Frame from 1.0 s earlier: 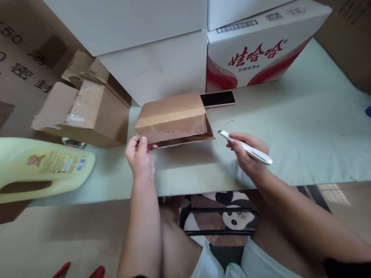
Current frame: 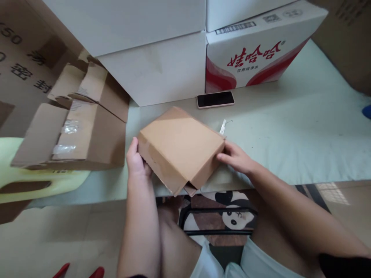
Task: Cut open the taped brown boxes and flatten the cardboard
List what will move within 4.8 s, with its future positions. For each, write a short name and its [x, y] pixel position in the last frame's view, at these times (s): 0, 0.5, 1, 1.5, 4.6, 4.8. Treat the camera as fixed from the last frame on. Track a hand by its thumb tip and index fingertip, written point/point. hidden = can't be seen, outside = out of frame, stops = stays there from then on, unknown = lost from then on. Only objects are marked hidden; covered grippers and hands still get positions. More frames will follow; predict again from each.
taped brown cardboard box: [181, 148] [192, 141] [201, 122] [200, 120] hidden outside
right hand: [216, 156]/[209, 141] [212, 162]/[214, 134] [209, 151]/[213, 132] [217, 140]/[227, 131] unknown

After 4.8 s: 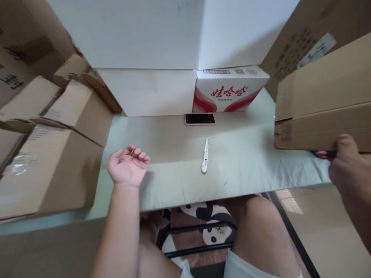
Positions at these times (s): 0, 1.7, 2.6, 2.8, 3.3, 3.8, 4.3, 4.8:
white utility knife: [205, 156] [205, 156] [205, 156] [205, 156] [205, 156] [205, 156] [205, 156] [197, 155]
taped brown cardboard box: [46, 170] [46, 170] [159, 204] [163, 195] [168, 186] [158, 142] [157, 139] [139, 131]
right hand: [331, 138]/[339, 142] [61, 228]/[27, 230] [179, 212]/[169, 214] [197, 202]/[180, 185] [191, 196]/[176, 184] [184, 185]/[174, 165] [197, 169]/[189, 149] [205, 161]/[196, 151]

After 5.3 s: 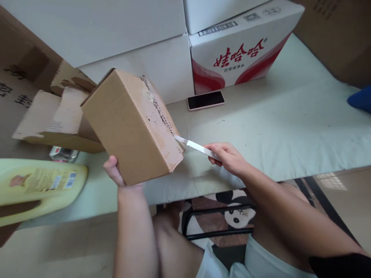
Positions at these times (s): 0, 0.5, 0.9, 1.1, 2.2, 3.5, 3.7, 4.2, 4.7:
white utility knife: [200, 148] [197, 149] [196, 155] [201, 145] [226, 146] stops
taped brown cardboard box: [133, 127] [136, 129] [143, 131] [125, 127] [171, 135] [171, 154] [159, 151] [221, 145] outside
left hand: [108, 156]/[118, 136] [111, 154]/[120, 136] [117, 152]/[127, 138] [107, 151]/[123, 138] [127, 151]/[145, 139] [132, 145]/[141, 144] [118, 149]/[131, 141] [138, 145]/[138, 141] [144, 144]/[145, 144]
right hand: [207, 147]/[198, 156] [202, 155]/[193, 150] [203, 159]/[192, 154] [208, 151]/[200, 146] [199, 155]/[195, 145] [216, 141]/[214, 138] [217, 137]/[221, 124] [272, 159]/[276, 166] [336, 59]/[350, 70]

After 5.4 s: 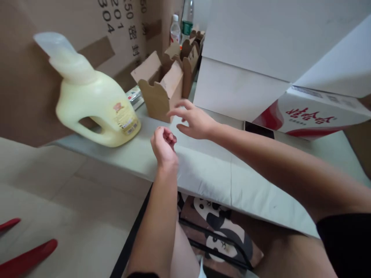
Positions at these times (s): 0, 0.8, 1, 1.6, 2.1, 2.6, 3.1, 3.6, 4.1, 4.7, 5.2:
white utility knife: [295, 173] [295, 173] [295, 173] [295, 173] [295, 173] [295, 173] [264, 158] [322, 161] [298, 166] [289, 173] [292, 177]
taped brown cardboard box: [161, 89] [229, 155] [241, 151] [236, 155] [237, 135] [239, 134] [229, 137] stops
left hand: [163, 127]/[167, 134] [190, 122]/[202, 124] [224, 127]/[225, 133] [230, 132]/[236, 130] [225, 131]/[224, 141] [234, 140]/[233, 125] [238, 140]/[237, 133] [237, 140]/[237, 133] [237, 140]/[237, 134] [236, 139]/[237, 134] [234, 140]/[236, 134]
right hand: [180, 124]/[169, 116] [277, 182]/[269, 180] [280, 172]/[279, 164] [298, 170]/[285, 156] [275, 173]/[270, 151] [274, 171]/[268, 160] [266, 167]/[264, 155] [320, 152]/[310, 154] [293, 156]/[283, 155] [279, 162]/[275, 160] [281, 165]/[279, 165]

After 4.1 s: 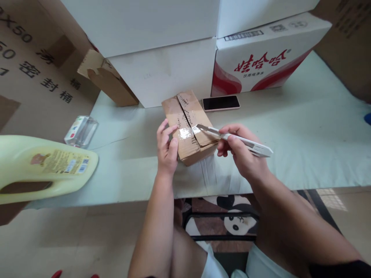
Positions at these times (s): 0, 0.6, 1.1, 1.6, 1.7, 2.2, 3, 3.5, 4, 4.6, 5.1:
white utility knife: [239, 141] [229, 154] [234, 157] [237, 143] [233, 142] [225, 139] [224, 134] [223, 134] [223, 134] [221, 134] [219, 136]
right hand: [225, 135]/[220, 136] [212, 148]/[212, 146] [216, 150]/[216, 150] [225, 140]/[222, 136] [223, 141]/[220, 136] [226, 148]/[220, 131] [221, 147]/[221, 139] [221, 147]/[221, 139] [221, 148]/[220, 140] [220, 149]/[219, 141] [219, 150]/[218, 143]

